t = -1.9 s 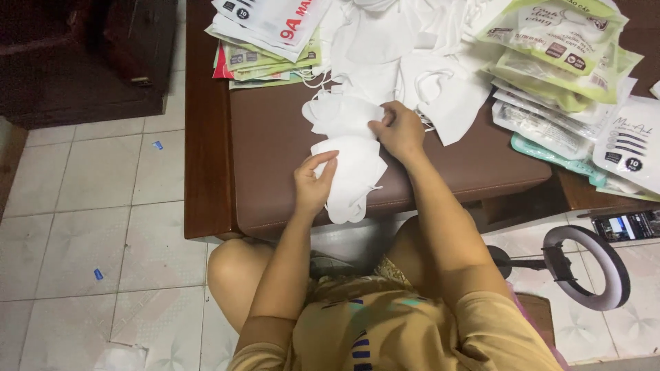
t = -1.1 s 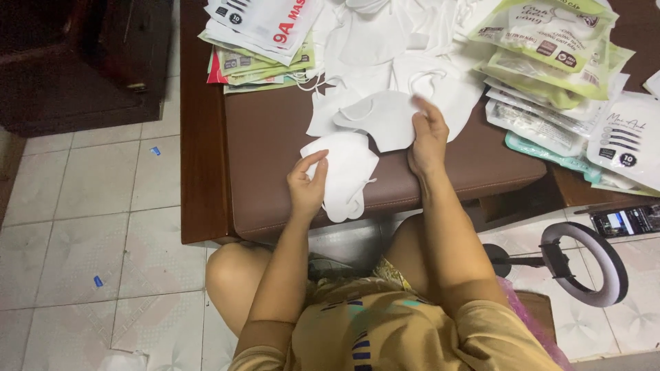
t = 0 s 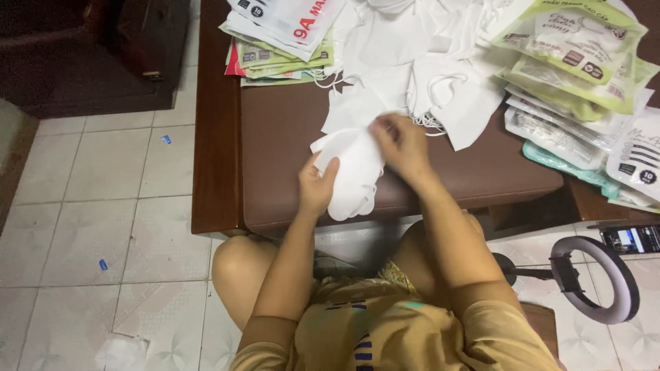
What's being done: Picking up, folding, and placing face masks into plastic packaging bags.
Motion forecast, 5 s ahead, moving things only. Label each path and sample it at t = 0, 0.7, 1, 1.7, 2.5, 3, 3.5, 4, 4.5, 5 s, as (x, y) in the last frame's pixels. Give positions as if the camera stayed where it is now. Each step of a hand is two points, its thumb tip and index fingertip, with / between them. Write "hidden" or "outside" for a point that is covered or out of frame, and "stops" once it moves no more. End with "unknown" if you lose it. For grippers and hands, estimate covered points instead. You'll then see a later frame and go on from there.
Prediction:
stack of white face masks: (351, 175) (315, 149) (321, 105) (308, 73) (321, 61) (323, 62) (306, 42) (341, 67) (315, 62) (319, 60)
white face mask: (353, 107) (381, 98) (351, 99) hidden hidden hidden hidden hidden hidden hidden
white face mask: hidden hidden hidden (371, 98) (371, 98) (371, 98) (370, 40) (349, 54) hidden hidden
white face mask: hidden hidden hidden hidden hidden hidden (366, 107) (366, 107) (366, 107) (378, 29)
left hand: (339, 160)/(339, 152) (295, 146)/(295, 133) (297, 71)/(322, 77) (285, 67)/(285, 55) (299, 51)/(302, 39) (302, 56)/(307, 41) (293, 53)/(297, 35) (335, 57)/(336, 59) (290, 51)/(278, 31) (303, 42)/(303, 37)
right hand: (372, 130)/(377, 122) (413, 80)/(413, 58) (380, 70)/(383, 70) (373, 83)/(381, 56) (385, 71)/(381, 65) (382, 71)/(379, 66) (399, 28)/(402, 25) (338, 77)/(339, 67) (361, 97)/(360, 74) (393, 25)/(398, 32)

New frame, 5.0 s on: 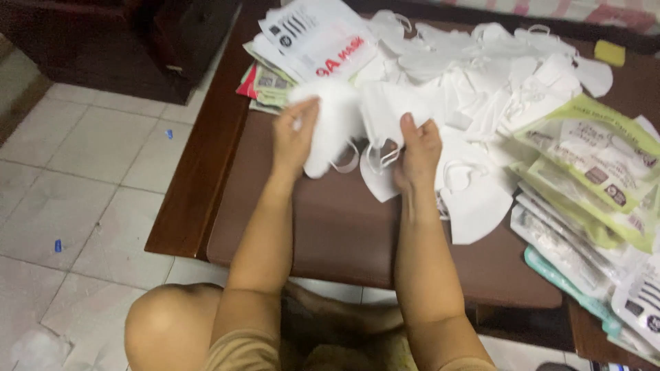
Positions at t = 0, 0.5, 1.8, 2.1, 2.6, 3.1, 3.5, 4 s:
stack of white face masks: (328, 126) (328, 129) (331, 144) (326, 136) (323, 122) (337, 134) (331, 132) (331, 131)
white face mask: (378, 177) (378, 177) (340, 133) hidden hidden hidden hidden hidden
white face mask: hidden hidden (381, 172) (381, 172) (392, 117) (341, 123) hidden hidden
left hand: (316, 106)/(318, 101) (316, 115)/(299, 87) (322, 120)/(322, 110) (305, 118)/(311, 97) (310, 113)/(315, 99) (319, 110)/(322, 104) (312, 114)/(318, 97) (310, 114)/(319, 100)
right hand: (407, 113)/(411, 119) (382, 125)/(385, 113) (370, 138)/(378, 112) (379, 161)/(389, 131) (406, 104)/(412, 106) (387, 115)/(384, 105) (412, 122)/(414, 107) (413, 117)/(415, 105)

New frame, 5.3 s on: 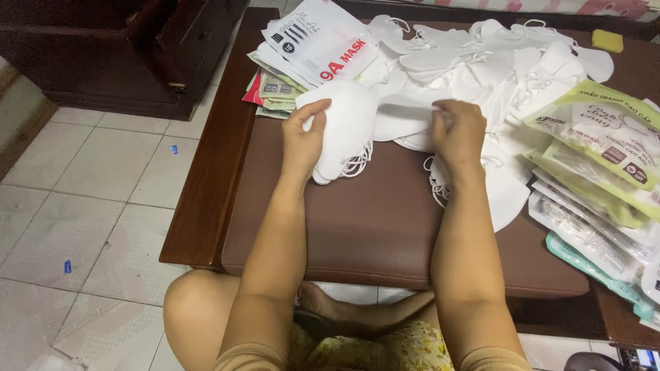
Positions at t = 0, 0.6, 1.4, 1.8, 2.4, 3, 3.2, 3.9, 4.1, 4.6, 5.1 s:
stack of white face masks: (343, 130) (351, 146) (340, 135) (335, 128) (346, 146) (343, 144) (352, 141) (359, 154) (342, 129) (319, 114) (323, 118)
white face mask: (405, 115) (363, 134) hidden hidden hidden hidden hidden hidden hidden hidden hidden
white face mask: hidden hidden (398, 115) (407, 96) (374, 144) (402, 141) (414, 151) (364, 152) hidden hidden hidden
left hand: (322, 115)/(330, 101) (344, 120)/(342, 115) (320, 118)/(330, 107) (315, 115)/(324, 102) (348, 120)/(352, 116) (343, 120)/(346, 117) (348, 121)/(350, 122) (366, 128)/(366, 135) (313, 103)/(310, 114) (284, 94)/(289, 95) (288, 93)/(294, 96)
right hand: (437, 115)/(435, 106) (394, 115)/(391, 106) (402, 137)/(404, 130) (430, 101)/(435, 90) (387, 114)/(402, 91) (426, 111)/(433, 110) (436, 112)/(441, 115) (377, 126)/(387, 119) (399, 108)/(405, 101) (397, 147)/(392, 132) (395, 151)/(392, 132)

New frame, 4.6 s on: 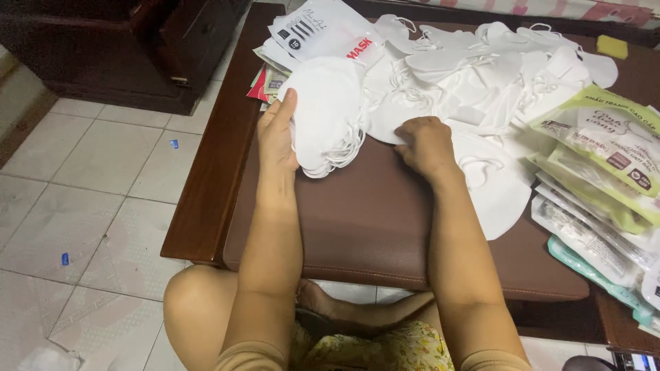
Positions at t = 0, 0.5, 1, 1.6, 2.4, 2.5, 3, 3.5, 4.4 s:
stack of white face masks: (326, 113) (330, 117) (332, 118) (346, 144) (341, 125) (346, 127) (353, 142) (353, 144) (346, 136)
white face mask: (392, 118) (392, 118) (392, 121) (367, 133) hidden hidden hidden hidden hidden
white face mask: hidden hidden hidden hidden (400, 119) (404, 116) (424, 85) (369, 132) hidden
left hand: (291, 92)/(296, 93) (295, 91)/(301, 94) (297, 93)/(303, 96) (329, 107)/(332, 113) (311, 95)/(317, 97) (317, 100)/(320, 103) (341, 110)/(336, 114) (329, 104)/(340, 106) (327, 120)/(336, 109)
right hand: (402, 149)/(398, 133) (400, 153)/(398, 133) (406, 126)/(406, 121) (401, 115)/(397, 117) (404, 146)/(401, 130) (405, 135)/(402, 127) (453, 98)/(446, 93) (402, 114)/(397, 114) (414, 156)/(403, 134)

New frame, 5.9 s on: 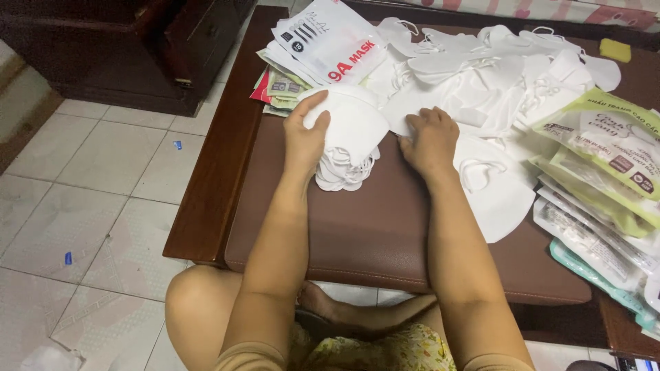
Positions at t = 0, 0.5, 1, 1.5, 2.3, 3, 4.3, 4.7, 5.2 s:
stack of white face masks: (346, 139) (349, 139) (347, 139) (348, 142) (344, 134) (345, 137) (341, 125) (355, 152) (363, 145)
white face mask: (407, 108) (407, 108) (428, 103) (397, 153) (346, 124) hidden hidden hidden hidden
white face mask: hidden hidden hidden hidden (408, 110) (415, 126) (341, 115) hidden hidden
white face mask: hidden hidden hidden hidden hidden hidden (421, 112) (371, 121) (376, 138)
left hand: (328, 116)/(326, 91) (331, 115)/(332, 98) (328, 114)/(332, 103) (340, 101)/(351, 109) (316, 108)/(311, 99) (318, 95)/(326, 98) (315, 107)/(315, 90) (375, 137)/(368, 107) (366, 118)/(359, 110)
right hand: (404, 141)/(409, 120) (397, 135)/(408, 124) (471, 93)/(466, 91) (418, 114)/(413, 117) (401, 140)/(407, 119) (448, 99)/(444, 104) (445, 107)/(465, 77) (398, 120)/(393, 95) (409, 107)/(417, 103)

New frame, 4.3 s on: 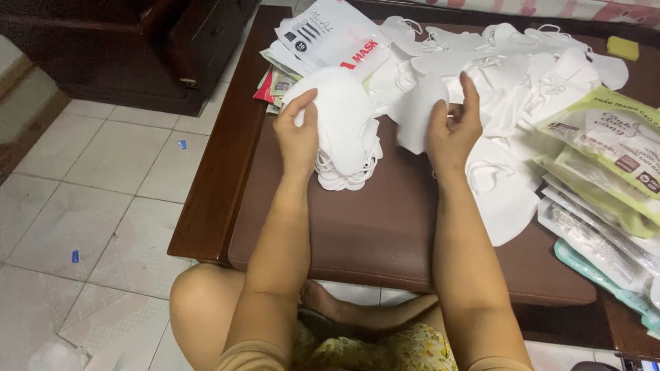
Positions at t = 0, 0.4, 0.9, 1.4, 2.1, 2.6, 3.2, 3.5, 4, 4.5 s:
stack of white face masks: (341, 126) (355, 152) (363, 145) (343, 125) (324, 117) (326, 116) (323, 118) (327, 114) (348, 140) (343, 115)
white face mask: (421, 111) (371, 121) (376, 138) (342, 110) hidden hidden hidden hidden hidden hidden
white face mask: hidden hidden hidden hidden (367, 132) (367, 132) (372, 123) (389, 97) (349, 127) hidden
left hand: (315, 108)/(315, 91) (375, 137)/(368, 108) (365, 118)/(359, 110) (323, 108)/(290, 74) (291, 102)/(287, 91) (294, 101)/(291, 91) (296, 101)/(294, 90) (298, 90)/(302, 87) (344, 111)/(335, 109) (330, 106)/(324, 93)
right hand: (445, 106)/(464, 76) (398, 120)/(392, 94) (409, 106)/(417, 103) (405, 107)/(412, 95) (382, 128)/(379, 118) (363, 143)/(372, 117) (379, 129)/(383, 121) (410, 114)/(414, 112) (376, 124)/(379, 119) (381, 140)/(396, 126)

